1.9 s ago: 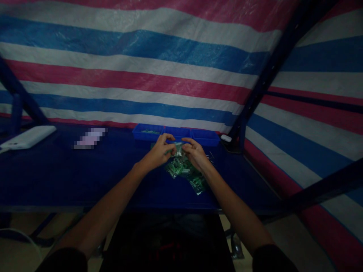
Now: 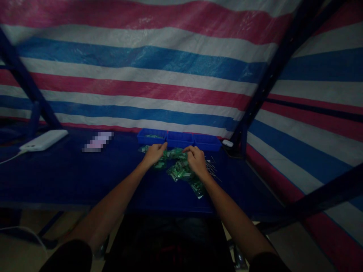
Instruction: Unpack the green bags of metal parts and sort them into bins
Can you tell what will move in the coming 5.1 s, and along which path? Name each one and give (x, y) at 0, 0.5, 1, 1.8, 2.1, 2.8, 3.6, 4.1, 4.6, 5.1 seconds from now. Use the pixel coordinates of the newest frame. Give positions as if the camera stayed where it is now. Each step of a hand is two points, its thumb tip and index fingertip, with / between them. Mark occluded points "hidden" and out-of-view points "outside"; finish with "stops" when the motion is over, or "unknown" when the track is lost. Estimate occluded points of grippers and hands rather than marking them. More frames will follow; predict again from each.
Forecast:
small green bag of metal parts: (175, 153) (175, 153) (175, 153) (183, 148) (187, 150) (183, 151) (173, 148) (174, 153) (154, 153) (144, 156)
left hand: (168, 143)/(167, 151) (147, 151)/(138, 150) (162, 133)/(158, 130) (177, 149)/(177, 149) (178, 153)/(182, 153) (180, 151)/(182, 148) (170, 138)/(169, 142) (174, 154)/(169, 153) (175, 160)/(177, 152) (170, 151)/(170, 146)
right hand: (190, 152)/(183, 152) (195, 151)/(189, 152) (195, 150)/(190, 151) (191, 143)/(188, 146) (190, 147)/(190, 147) (188, 146)/(185, 150) (189, 152)/(181, 150) (187, 151)/(184, 150) (184, 153)/(182, 153) (183, 155)/(181, 155)

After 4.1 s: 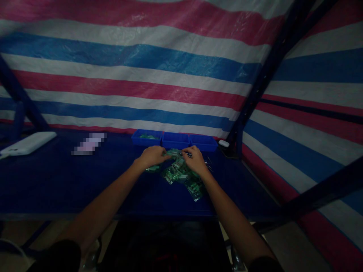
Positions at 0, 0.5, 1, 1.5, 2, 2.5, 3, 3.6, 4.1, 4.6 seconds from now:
small green bag of metal parts: (170, 155) (149, 155) (139, 159) stops
small green bag of metal parts: hidden hidden hidden hidden (176, 157) (181, 151) (181, 151) (181, 152) (179, 151) (183, 151)
left hand: (170, 156)/(165, 155) (171, 162)/(173, 154) (166, 153)/(166, 148) (172, 157)/(168, 144) (172, 157)/(170, 147) (180, 152)/(180, 150) (181, 152)/(179, 153) (179, 154)/(180, 149) stops
right hand: (183, 153)/(180, 152) (180, 155)/(178, 154) (179, 156)/(178, 156) (181, 154)/(180, 154) (180, 165)/(179, 154) (182, 153)/(183, 144) (183, 150)/(184, 145) (185, 147)/(186, 152) (183, 153)/(183, 151) (189, 151)/(188, 148)

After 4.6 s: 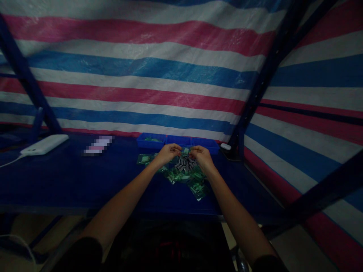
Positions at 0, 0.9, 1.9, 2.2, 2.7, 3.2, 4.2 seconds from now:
right hand: (191, 152)/(190, 149) (189, 148)/(191, 152) (188, 147)/(190, 151) (189, 147)/(191, 151) (190, 146)/(192, 150) (190, 144)/(192, 150) (189, 150)/(189, 150)

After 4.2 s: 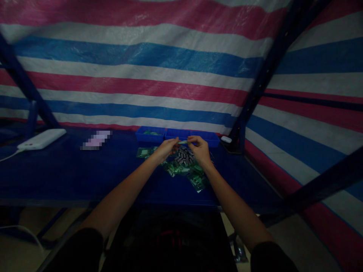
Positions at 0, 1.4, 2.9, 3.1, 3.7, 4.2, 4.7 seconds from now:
small green bag of metal parts: (183, 142) (166, 157) hidden hidden hidden hidden hidden
small green bag of metal parts: hidden hidden (175, 149) (175, 150) (172, 148) (175, 143) (174, 141)
left hand: (180, 140)/(181, 143) (167, 165)/(173, 157) (172, 146)/(173, 144) (173, 149)/(173, 146) (170, 144)/(171, 142) (171, 145)/(175, 144) (175, 144)/(174, 143)
right hand: (189, 143)/(189, 143) (200, 145)/(197, 145) (179, 149)/(179, 149) (179, 149)/(179, 148) (208, 136)/(207, 136) (177, 140)/(179, 135) (175, 139)/(174, 138)

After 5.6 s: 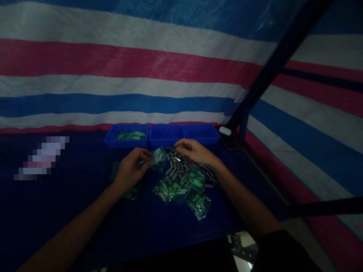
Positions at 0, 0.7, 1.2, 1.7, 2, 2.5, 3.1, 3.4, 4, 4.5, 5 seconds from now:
small green bag of metal parts: (159, 159) (158, 162) (157, 157) (156, 155) (157, 156) (163, 159) (162, 158) (167, 158) (160, 161) stops
left hand: (150, 160)/(147, 161) (150, 163)/(148, 165) (150, 165)/(150, 168) (152, 165)/(153, 165) (153, 168)/(154, 167) (160, 166)/(160, 168) (160, 170)/(162, 170) (158, 170)/(160, 170) (155, 167)/(156, 169) (142, 148)/(146, 150) (160, 177)/(166, 166)
right hand: (175, 149)/(172, 147) (192, 140)/(189, 139) (165, 156)/(164, 145) (158, 160)/(155, 151) (160, 162)/(156, 153) (167, 165)/(163, 155) (166, 163)/(161, 153) (164, 163)/(161, 156) (163, 167)/(160, 166) (171, 164)/(166, 164) (170, 170)/(163, 171)

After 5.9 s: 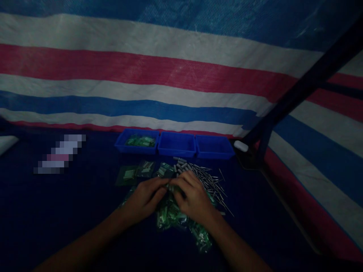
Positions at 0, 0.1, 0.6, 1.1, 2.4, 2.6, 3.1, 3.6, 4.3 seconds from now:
small green bag of metal parts: (170, 187) (170, 186) (172, 167) (175, 150) (144, 147) stops
crinkled green bag of metal parts: (168, 217) (168, 217) (168, 217) (168, 217) (168, 217) (168, 217) (162, 201) (170, 177) (167, 175)
left hand: (165, 189)/(172, 183) (164, 185)/(171, 181) (162, 171)/(164, 166) (164, 157)/(168, 155) (164, 174)/(162, 164) (159, 172)/(160, 159) (156, 165)/(157, 160) (167, 178)/(168, 170) (162, 170)/(164, 162)
right hand: (177, 190)/(168, 186) (175, 188)/(168, 180) (216, 164)/(206, 165) (180, 159)/(179, 155) (178, 168)/(177, 167) (173, 175)/(172, 171) (159, 204)/(152, 191) (170, 176)/(176, 165) (173, 173)/(177, 175)

